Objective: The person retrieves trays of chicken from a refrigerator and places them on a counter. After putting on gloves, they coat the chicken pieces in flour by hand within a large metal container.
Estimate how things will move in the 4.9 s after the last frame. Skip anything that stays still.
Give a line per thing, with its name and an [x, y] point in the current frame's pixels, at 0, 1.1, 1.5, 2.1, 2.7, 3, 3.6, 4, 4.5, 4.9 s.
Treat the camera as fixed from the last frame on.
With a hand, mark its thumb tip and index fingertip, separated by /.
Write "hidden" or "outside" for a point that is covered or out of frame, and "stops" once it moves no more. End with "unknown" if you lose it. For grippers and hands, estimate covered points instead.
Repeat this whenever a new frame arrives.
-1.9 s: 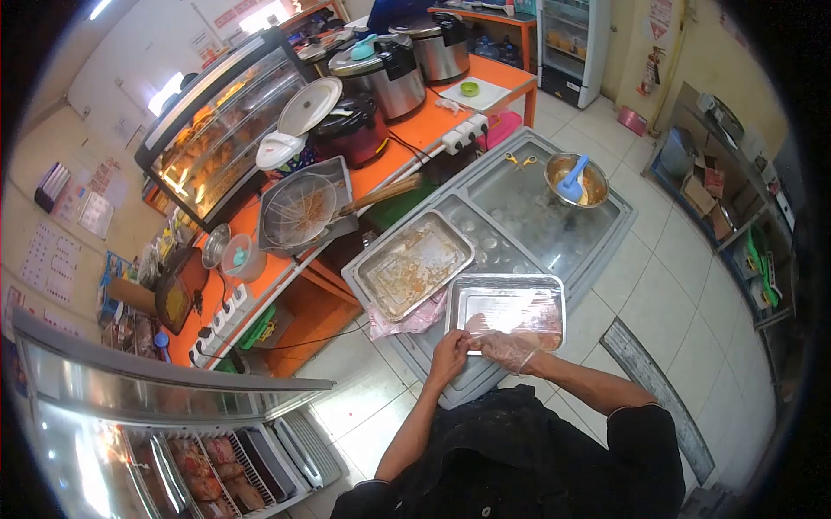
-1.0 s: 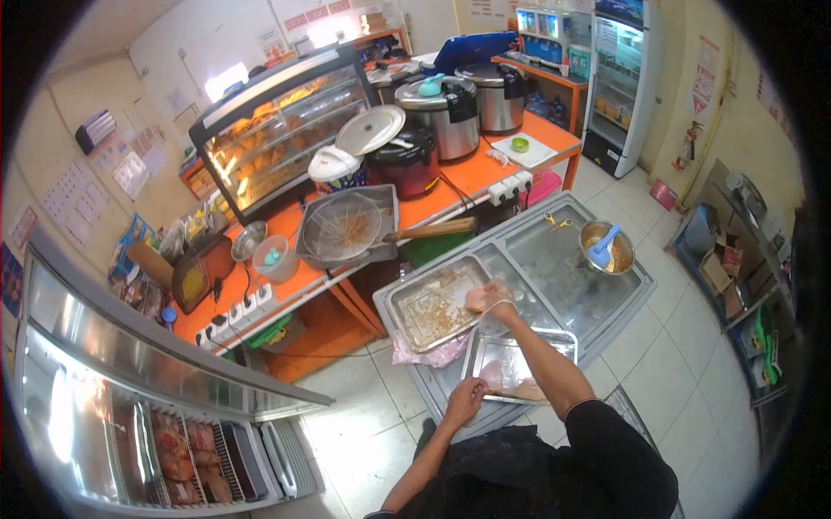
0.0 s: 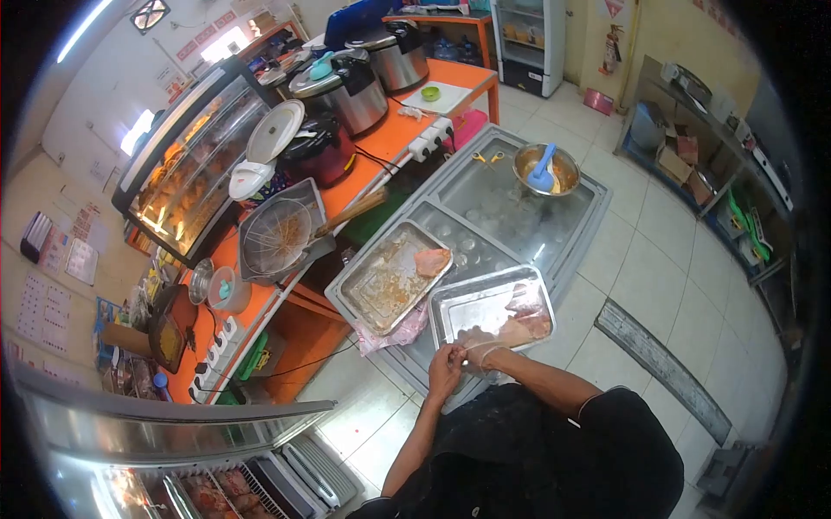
shiny metal tray: [492, 311] [482, 321] [484, 323] [488, 313] [477, 316] [472, 322] [481, 320] [481, 320] [475, 318] [477, 311]
raw chicken piece: [470, 343] [466, 318] [422, 263] [403, 268] stops
raw chicken piece: [515, 333] [515, 333] [515, 333] [515, 333] [510, 328] [502, 338] [426, 265] [420, 255] stops
raw chicken piece: [536, 326] [536, 326] [536, 326] [536, 326] [536, 326] [536, 326] [536, 326] [536, 326] [536, 326] [497, 315]
right hand: [464, 358]/[461, 350] [456, 301]/[457, 314] [427, 261]/[424, 266] [497, 364]/[493, 355] [503, 345]/[500, 340] [503, 358]/[487, 355] [430, 260]/[437, 259] [443, 274]/[442, 268] [494, 355]/[487, 346] [493, 325]/[493, 318]

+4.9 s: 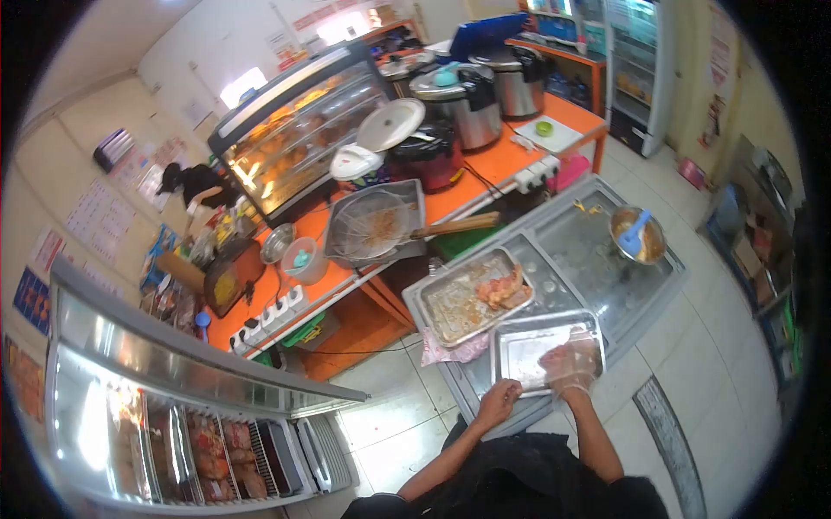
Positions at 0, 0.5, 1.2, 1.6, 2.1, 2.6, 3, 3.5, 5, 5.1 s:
raw chicken piece: [561, 362] [529, 374] [515, 375] [522, 381] [519, 358] [496, 280] [496, 273] stops
raw chicken piece: [585, 356] [585, 356] [585, 356] [585, 356] [585, 356] [585, 356] [585, 356] [579, 354] [540, 358] [537, 352]
left hand: [519, 391]/[519, 388] [519, 390]/[517, 387] [517, 389]/[514, 387] [512, 380]/[510, 378] [504, 385]/[502, 382] [505, 386]/[502, 384] [511, 389]/[509, 386] [523, 393]/[521, 390] [509, 397]/[507, 395] [509, 396]/[506, 394]
right hand: [555, 371]/[556, 364] [538, 377]/[538, 368] [507, 386]/[507, 378] [516, 388]/[512, 384] [525, 354]/[521, 353] [514, 310]/[516, 311] [546, 382]/[554, 363] [561, 362]/[565, 349] [534, 359]/[535, 345] [530, 351]/[530, 336]

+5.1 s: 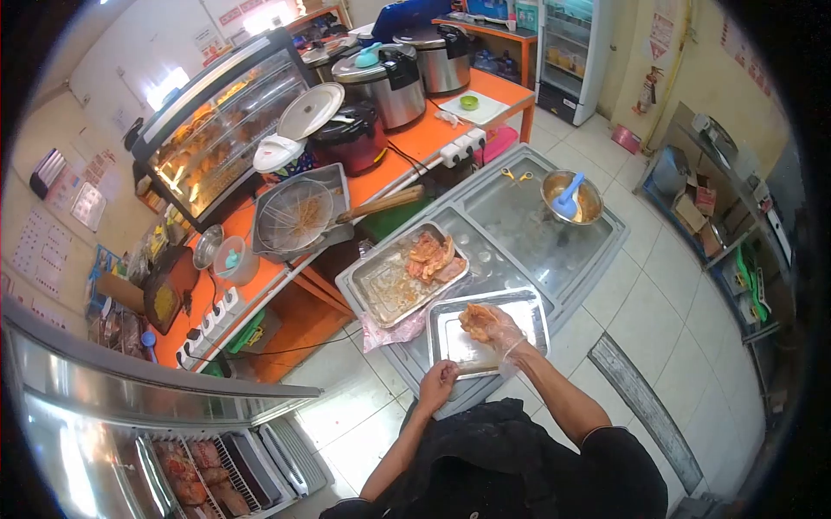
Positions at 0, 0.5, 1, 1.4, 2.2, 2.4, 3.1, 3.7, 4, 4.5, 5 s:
crumb-stained metal tray: [408, 272] [408, 272] [408, 272] [408, 272] [399, 269] [401, 271] [483, 326] [483, 342] [470, 337] [464, 370] [482, 411]
shiny metal tray: [488, 332] [486, 335] [487, 336] [489, 331] [468, 330] [475, 329] [472, 334] [478, 350] [468, 346] [460, 387] [480, 427]
raw chicken piece: [478, 322] [431, 251] [442, 256] [442, 256] hidden hidden hidden hidden hidden hidden hidden
glass refrigerator door: [156, 380] [156, 380] [156, 380] [156, 380] [156, 380] [156, 380] [156, 380] [156, 380] [156, 380] [115, 405] [108, 453]
left hand: [458, 371]/[455, 369] [457, 373]/[454, 369] [458, 375]/[456, 371] [440, 372]/[436, 371] [423, 358]/[418, 355] [427, 359]/[421, 354] [428, 363]/[428, 362] [403, 369]/[404, 363] [193, 340]/[182, 342] [126, 373]/[108, 385] [139, 468]/[126, 474]
right hand: [471, 322]/[468, 306] [423, 252]/[418, 250] [456, 283]/[453, 285] [435, 302]/[435, 303] [418, 274]/[418, 274] [423, 282]/[423, 281] [504, 354]/[505, 358] [511, 379]/[502, 376] [476, 383]/[475, 369] [481, 410]/[483, 398] [489, 456]/[483, 445]

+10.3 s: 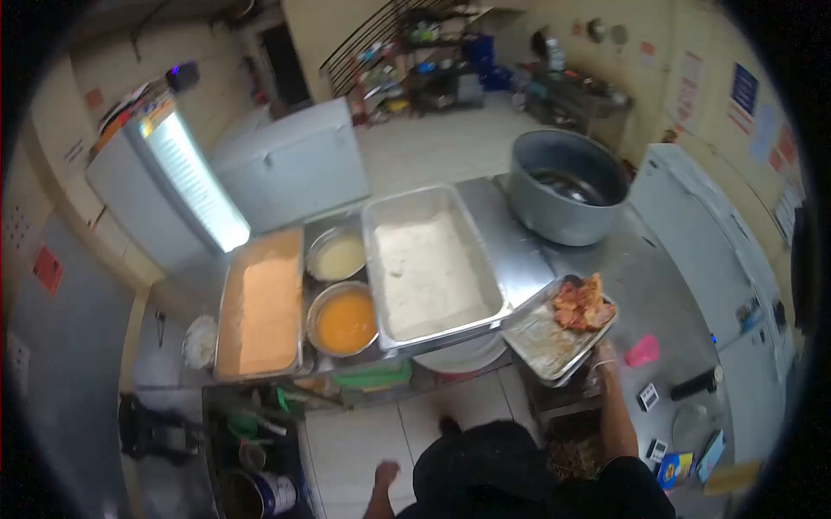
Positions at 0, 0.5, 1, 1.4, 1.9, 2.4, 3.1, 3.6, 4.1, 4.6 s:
crumb-stained metal tray: [560, 328] [539, 292] [535, 289] [535, 278] stops
shiny metal tray: [560, 336] [541, 296] [537, 293] [533, 283] stops
blue and yellow box: [674, 468] [674, 468] [674, 468] [674, 468] [674, 468] [674, 468] [679, 479] [680, 496] [688, 483] [689, 481]
left hand: [399, 465]/[400, 468] [401, 432]/[402, 431] [416, 439]/[416, 441] [388, 433]/[386, 430] [490, 461]/[490, 451] outside [667, 505]/[692, 471] [685, 507]/[709, 478] [686, 502]/[711, 470] [727, 463]/[728, 450]
right hand: [592, 341]/[590, 336] [575, 272]/[571, 272] [558, 250]/[557, 247] [578, 315]/[584, 308] [530, 431]/[544, 429] outside outside outside outside outside

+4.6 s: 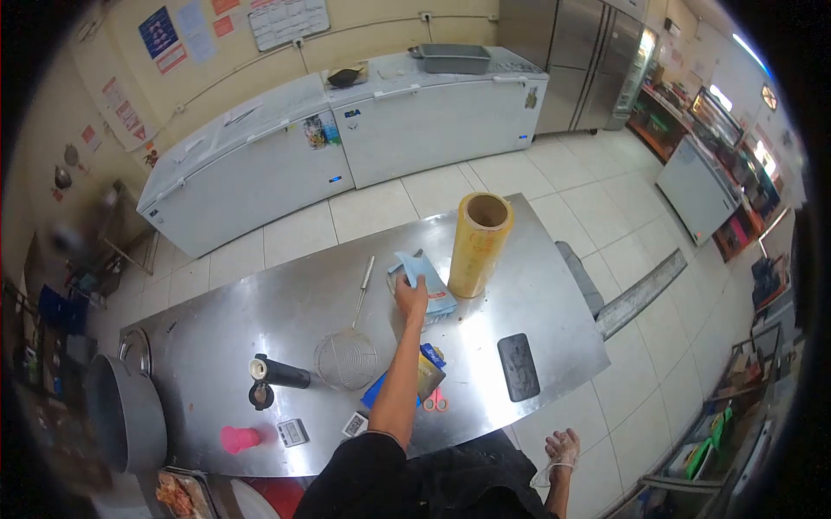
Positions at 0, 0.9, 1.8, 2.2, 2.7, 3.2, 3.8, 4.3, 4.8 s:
light blue glove packet: [423, 285] [430, 298] stops
clear plastic glove: hidden hidden [433, 331] [456, 365] [460, 367] [460, 393] [458, 411] [452, 397] [416, 381]
clear plastic glove: hidden hidden [442, 336] [481, 372] [476, 378] [466, 412] [469, 426] [492, 388] [520, 375]
left hand: [425, 276]/[405, 273] [432, 319]/[432, 310] [416, 330]/[412, 337] [425, 367]/[422, 368] [450, 383]/[434, 364] [437, 376]/[443, 379] [454, 398]/[451, 402] [425, 387]/[422, 390] [394, 378]/[388, 380]
right hand: [564, 432]/[571, 427] [555, 429]/[561, 423] [533, 393]/[527, 386] [481, 376]/[481, 367] [476, 388]/[478, 379] [488, 408]/[491, 385] [472, 408]/[473, 402] [508, 370]/[507, 371] [526, 359]/[525, 360]

